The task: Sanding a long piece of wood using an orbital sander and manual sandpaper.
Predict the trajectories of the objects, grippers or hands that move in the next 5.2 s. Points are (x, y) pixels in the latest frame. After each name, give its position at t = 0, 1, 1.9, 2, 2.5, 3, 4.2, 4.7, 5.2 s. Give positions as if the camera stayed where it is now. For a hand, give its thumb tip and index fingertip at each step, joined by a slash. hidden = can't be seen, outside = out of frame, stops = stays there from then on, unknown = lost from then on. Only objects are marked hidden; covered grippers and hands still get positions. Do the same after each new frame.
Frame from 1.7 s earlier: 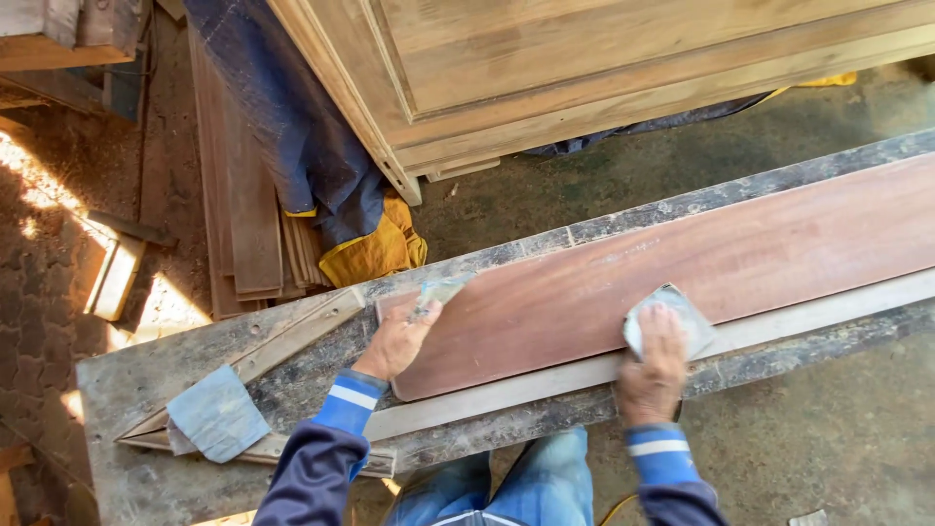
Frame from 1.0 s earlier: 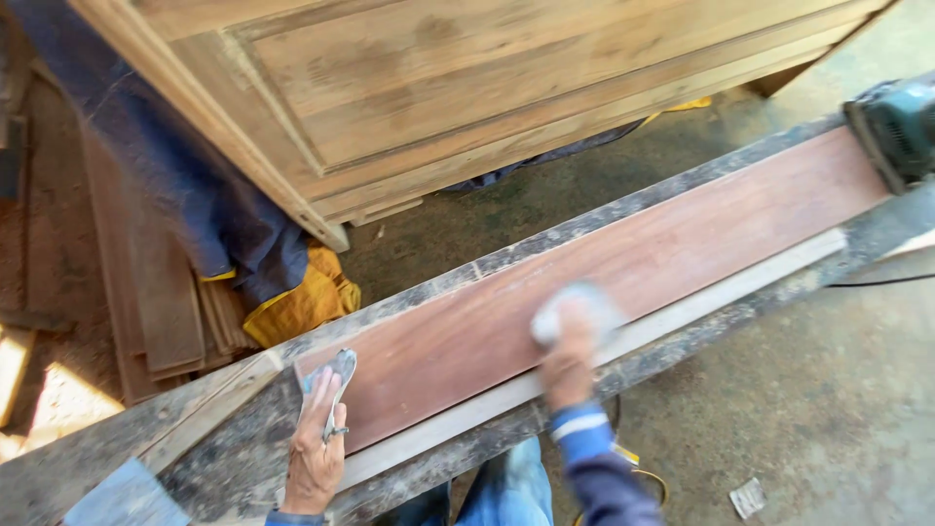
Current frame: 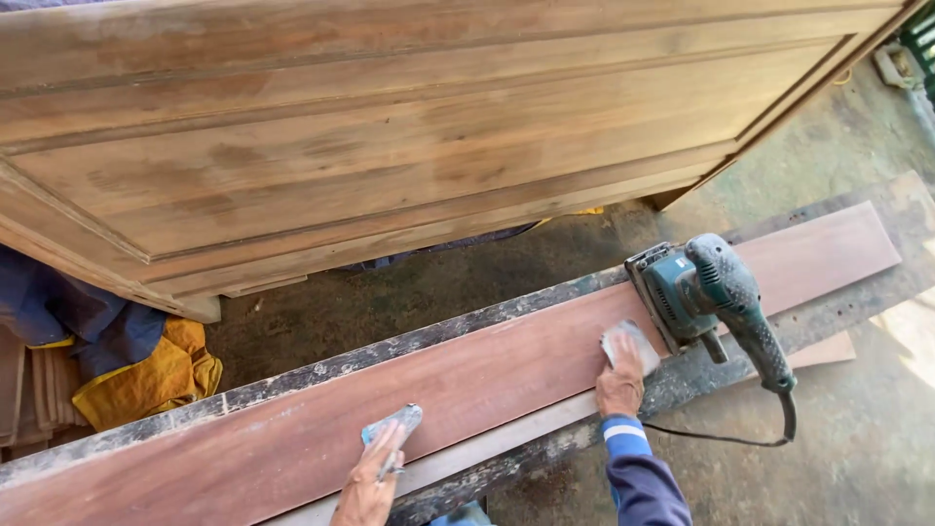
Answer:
teal electric orbital sander: (704, 297) (704, 297) (704, 297) (704, 297) (704, 297) (721, 294) (506, 432) (390, 464) outside
folded pale blue-grey sandpaper: (392, 430) (337, 457) (354, 438) (362, 435) (401, 435) (325, 478) outside outside outside
folded grey sandpaper: (630, 346) (575, 342) (461, 435) (481, 403) hidden hidden hidden hidden hidden
left hand: (404, 460)/(403, 428) (341, 477)/(339, 462) (356, 453)/(358, 436) (372, 447)/(365, 437) (381, 440)/(383, 422) (310, 483)/(317, 465) outside outside outside
right hand: (612, 356)/(609, 335) (556, 365)/(553, 339) (479, 474)/(441, 447) (482, 420)/(463, 402) (652, 332)/(685, 285) (744, 339)/(756, 334) (565, 448)/(550, 420) (439, 486)/(433, 453) outside/(251, 506)

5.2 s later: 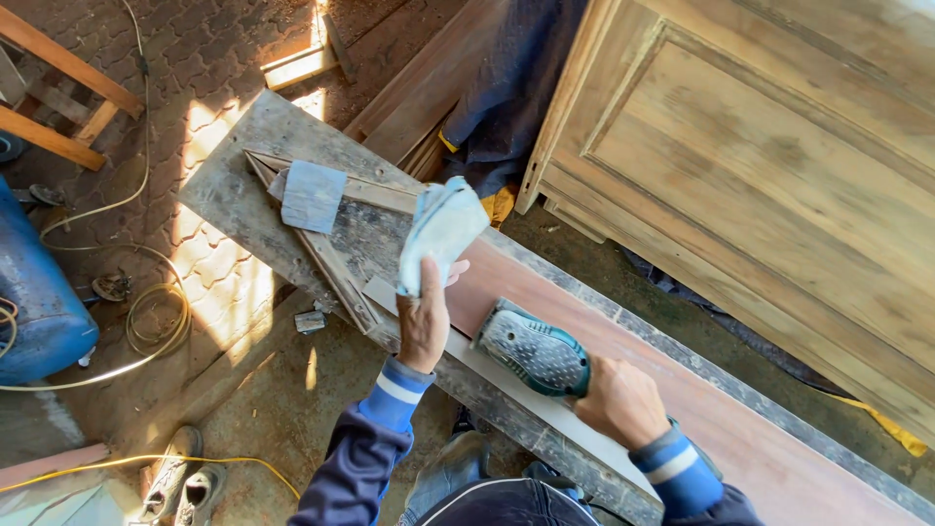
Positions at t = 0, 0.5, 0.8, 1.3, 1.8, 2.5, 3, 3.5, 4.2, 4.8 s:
teal electric orbital sander: (533, 351) (430, 257) (459, 284) (566, 393) (445, 298) (549, 356) (636, 387) (515, 265) (576, 279) (764, 416)
folded pale blue-grey sandpaper: (443, 231) (449, 196) (485, 227) (609, 349) (465, 231) (590, 288) (689, 332) (543, 196) (608, 212) (842, 388)
left hand: (425, 263)/(443, 241) (425, 203)/(429, 173) (453, 236)/(464, 213) (580, 362)/(581, 314) (435, 240)/(443, 222) (552, 303)/(556, 263) (647, 353)/(657, 302) (504, 217)/(512, 185) (569, 227)/(572, 201) (794, 391)/(810, 353)
right hand: (576, 394)/(582, 364) (460, 298)/(477, 285) (480, 322)/(497, 302) (590, 440)/(613, 418) (476, 336)/(497, 311) (576, 390)/(594, 359) (651, 430)/(671, 404) (536, 304)/(555, 287) (588, 319)/(608, 304) (783, 474)/(802, 456)

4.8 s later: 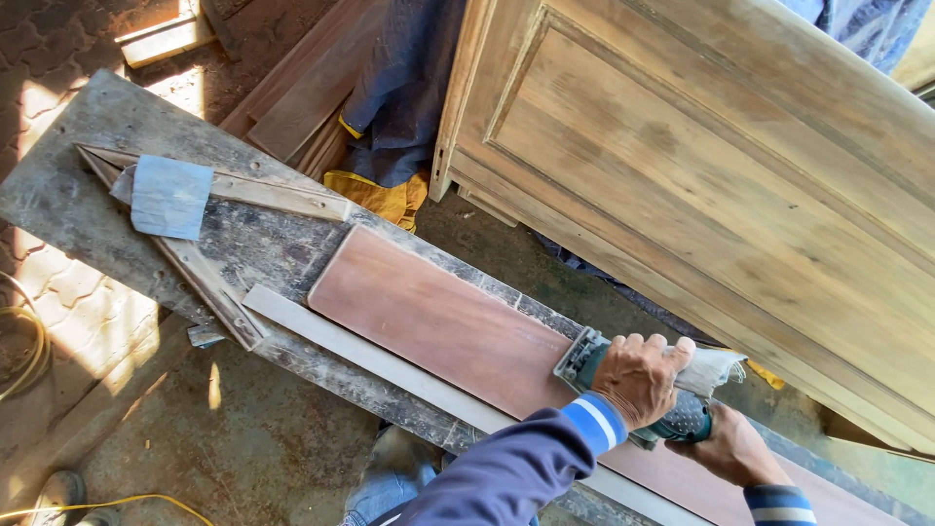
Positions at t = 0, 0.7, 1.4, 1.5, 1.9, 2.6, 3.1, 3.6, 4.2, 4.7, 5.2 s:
teal electric orbital sander: (650, 397) (556, 339) (379, 231) (366, 230) (422, 292) (589, 423) (518, 374) (358, 278) (460, 337) (536, 411) (417, 351)
folded pale blue-grey sandpaper: (709, 370) (588, 288) (391, 166) (374, 166) (437, 232) (644, 417) (558, 345) (372, 228) (490, 295) (578, 388) (445, 312)
left hand: (672, 374)/(683, 339) (554, 303)/(563, 266) (358, 180)/(362, 146) (341, 181)/(343, 147) (404, 249)/(404, 218) (621, 394)/(618, 391) (530, 333)/(533, 326) (347, 235)/(347, 208) (461, 294)/(461, 278) (542, 383)/(554, 361) (411, 313)/(421, 288)
right hand: (670, 445)/(685, 425) (574, 375)/(589, 356) (398, 267)/(420, 247) (389, 268)/(410, 249) (440, 325)/(460, 304) (604, 457)/(625, 426) (535, 406)/(561, 364) (375, 310)/(394, 276) (484, 368)/(506, 341) (560, 449)/(596, 427) (432, 381)/(451, 336)

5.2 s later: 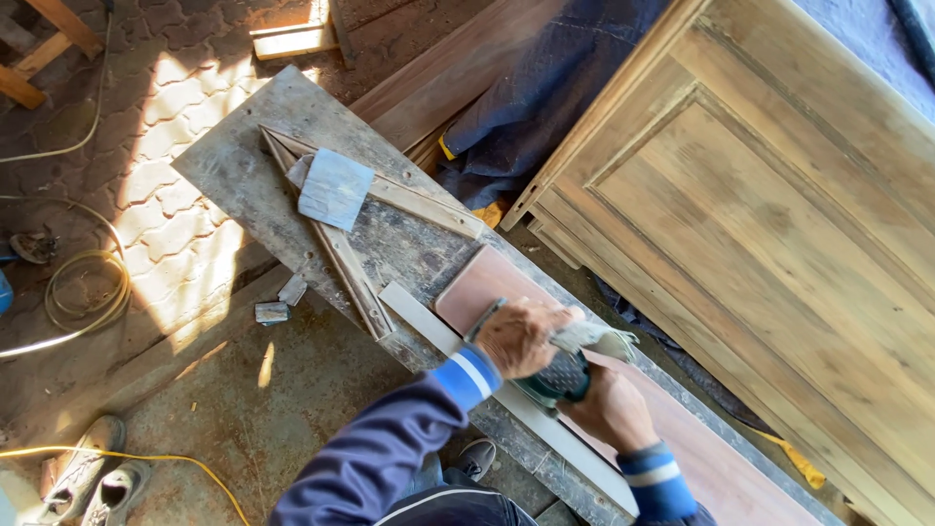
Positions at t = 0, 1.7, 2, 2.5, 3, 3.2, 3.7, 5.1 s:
teal electric orbital sander: (552, 371) (697, 490) (645, 446) (529, 344) (507, 320) (545, 357) (645, 439) (536, 322)
folded pale blue-grey sandpaper: (596, 340) (769, 496) (717, 437) (564, 307) (540, 278) (586, 324) (716, 430) (574, 278)
left hand: (560, 334)/(575, 313) (732, 473)/(744, 455) (678, 427)/(690, 409) (528, 306)/(546, 282) (506, 280)/(520, 254) (548, 324)/(559, 305) (673, 420)/(687, 397) (540, 277)/(552, 255)

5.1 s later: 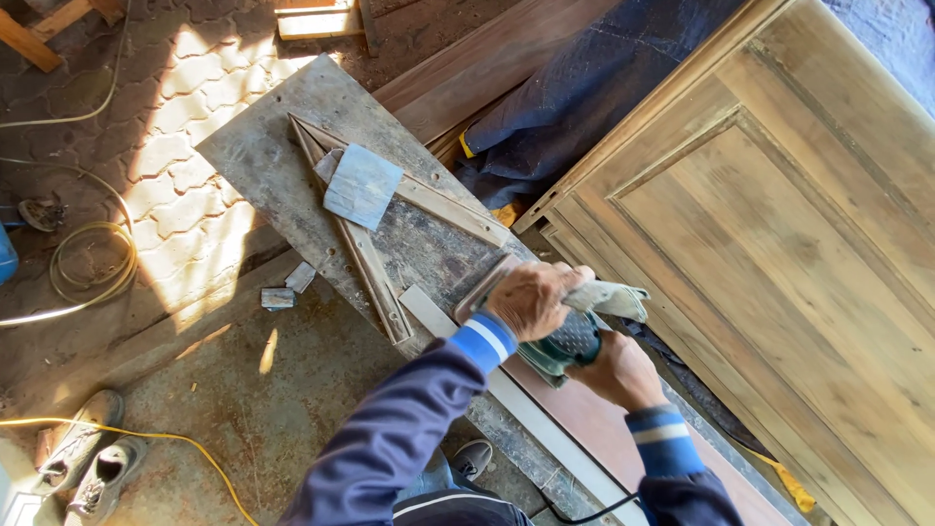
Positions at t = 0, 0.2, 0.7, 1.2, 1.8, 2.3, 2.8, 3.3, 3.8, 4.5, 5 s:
teal electric orbital sander: (562, 340) (600, 380) (669, 417) (601, 319) (559, 271) (693, 412) outside outside (725, 491) (557, 337) (574, 353)
folded pale blue-grey sandpaper: (606, 300) (661, 353) (744, 403) (653, 278) (597, 228) (744, 379) outside outside (800, 476) (594, 292) (615, 309)
left hand: (571, 296)/(585, 274) (618, 345)/(633, 325) (697, 393)/(716, 373) (615, 282)/(627, 258) (551, 237)/(579, 210) (708, 369)/(720, 356) outside outside (751, 461)/(775, 446) (557, 295)/(573, 271) (575, 308)/(591, 287)
right hand: (571, 371)/(588, 351) (612, 416)/(630, 397) (677, 460)/(697, 442) (611, 353)/(627, 324) (577, 303)/(580, 298) (693, 442)/(702, 426) outside outside (727, 521)/(744, 491) (566, 370)/(578, 348) (582, 384)/(594, 361)

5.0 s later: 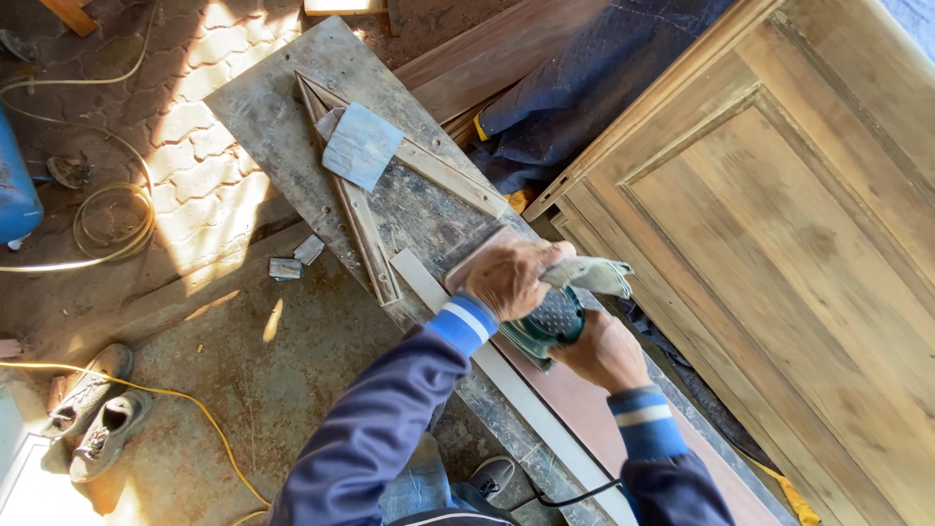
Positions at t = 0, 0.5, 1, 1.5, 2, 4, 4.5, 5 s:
teal electric orbital sander: (546, 319) (651, 446) (625, 444) (519, 327) (517, 340) outside (597, 431) (484, 294)
folded pale blue-grey sandpaper: (589, 275) (725, 432) (694, 433) (559, 290) (549, 300) outside (655, 404) (517, 254)
left hand: (550, 273)/(565, 252) (675, 414)/(694, 397) (651, 419)/(671, 402) (521, 292)/(540, 265) (511, 297)/(528, 275) outside (608, 396)/(633, 373) (477, 255)/(497, 233)
right hand: (553, 351)/(568, 330) (653, 482)/(676, 453) (637, 485)/(660, 462) (530, 363)/(550, 337) (527, 374)/(546, 343) outside (603, 460)/(633, 421) (493, 328)/(512, 306)

